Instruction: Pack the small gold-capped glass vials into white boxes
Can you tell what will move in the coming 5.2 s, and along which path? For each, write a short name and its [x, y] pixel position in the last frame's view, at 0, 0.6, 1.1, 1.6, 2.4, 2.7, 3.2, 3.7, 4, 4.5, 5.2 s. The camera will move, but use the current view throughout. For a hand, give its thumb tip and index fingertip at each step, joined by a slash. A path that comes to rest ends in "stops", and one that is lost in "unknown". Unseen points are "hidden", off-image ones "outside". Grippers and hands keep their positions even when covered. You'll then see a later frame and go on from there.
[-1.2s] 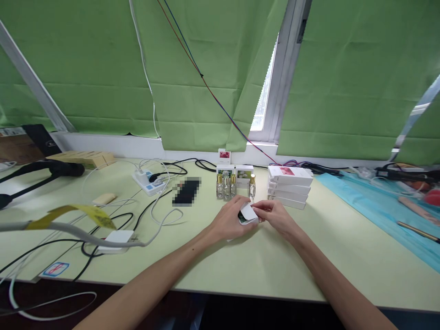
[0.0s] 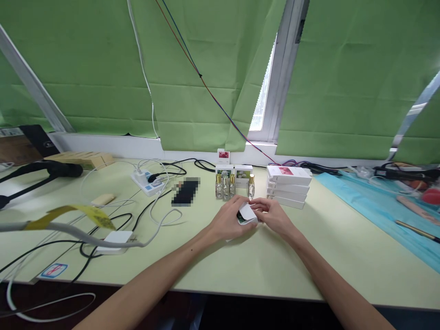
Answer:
left hand: [255, 224]/[253, 205] [254, 217]/[250, 201] [255, 216]/[251, 199] [257, 217]/[251, 196] [257, 217]/[245, 192] [255, 213]/[245, 192] [255, 213]/[245, 192] [255, 213]/[244, 190] [255, 212]/[244, 192] [252, 208]/[239, 201] [254, 208]/[243, 202]
right hand: [251, 212]/[248, 205] [258, 195]/[259, 199] [252, 200]/[256, 203] [256, 196]/[258, 199] [254, 200]/[254, 199] [253, 200]/[253, 197] [254, 200]/[252, 193] [253, 199]/[245, 198] [253, 198]/[244, 202] stops

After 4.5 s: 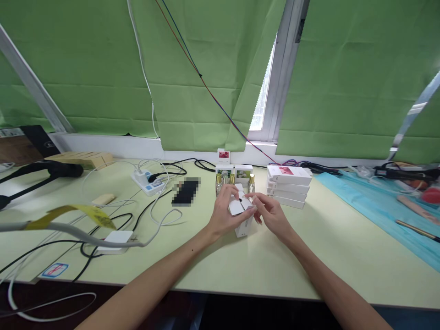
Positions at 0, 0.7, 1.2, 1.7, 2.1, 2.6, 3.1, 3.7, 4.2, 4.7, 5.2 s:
left hand: [252, 208]/[239, 201] [254, 208]/[243, 202] [251, 206]/[242, 192] [247, 204]/[241, 188] [245, 203]/[240, 189] [244, 204]/[241, 195] [241, 204]/[241, 196] [241, 203]/[238, 191] [233, 195]/[233, 181] [238, 197]/[236, 181] [245, 200]/[245, 195]
right hand: [254, 197]/[245, 201] [257, 197]/[244, 203] [257, 196]/[243, 203] [254, 197]/[240, 204] [253, 200]/[239, 207] [252, 201]/[239, 206] [250, 204]/[244, 195] [246, 205]/[241, 196] stops

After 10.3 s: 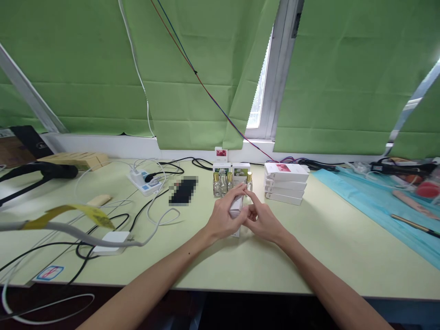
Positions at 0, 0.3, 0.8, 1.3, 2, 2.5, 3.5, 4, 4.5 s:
white cardboard box: [236, 214] [236, 214] [236, 214] [236, 214] [236, 214] [236, 214] [237, 216] [233, 213] [248, 211]
left hand: [245, 206]/[248, 195] [243, 206]/[248, 195] [243, 205]/[249, 192] [242, 205]/[247, 189] [241, 201]/[248, 189] [242, 203]/[248, 189] [240, 203]/[249, 191] [223, 187]/[231, 181] [228, 186]/[232, 189]
right hand: [238, 217]/[239, 192] [237, 218]/[240, 193] [236, 217]/[241, 193] [238, 217]/[241, 192] [237, 217]/[241, 197] [237, 217]/[240, 198] [237, 216]/[238, 199] [230, 217]/[229, 200] [245, 203]/[245, 202]

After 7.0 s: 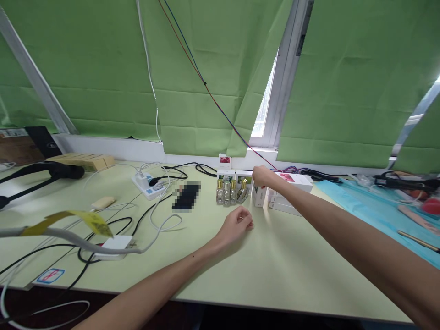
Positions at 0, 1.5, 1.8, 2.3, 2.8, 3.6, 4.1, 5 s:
white cardboard box: [259, 192] [251, 178] [249, 178] [246, 174] [245, 175] [244, 175] [244, 174] [247, 171]
right hand: [253, 187]/[252, 180] [254, 175]/[251, 169] [247, 172]/[247, 170] [250, 172]/[243, 169] unknown

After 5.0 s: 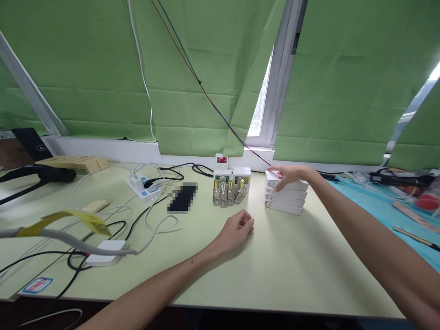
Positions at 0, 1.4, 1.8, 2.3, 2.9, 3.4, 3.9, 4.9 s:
white box with red picture: [285, 178] [248, 212] [248, 217] [250, 218] [256, 219] [264, 224] [266, 225] [261, 224]
left hand: [254, 219]/[252, 226] [231, 196]/[232, 204] [233, 199]/[232, 202] [239, 209]/[242, 203] [243, 205]/[245, 202] [249, 205]/[254, 215] [254, 214]/[250, 205] [255, 224]/[250, 204]
right hand: [275, 190]/[268, 170] [233, 207]/[239, 181] [231, 221]/[236, 187] [234, 222]/[235, 191] [240, 215]/[249, 190] [245, 223]/[253, 199] [247, 225]/[253, 200] [248, 241]/[246, 196]

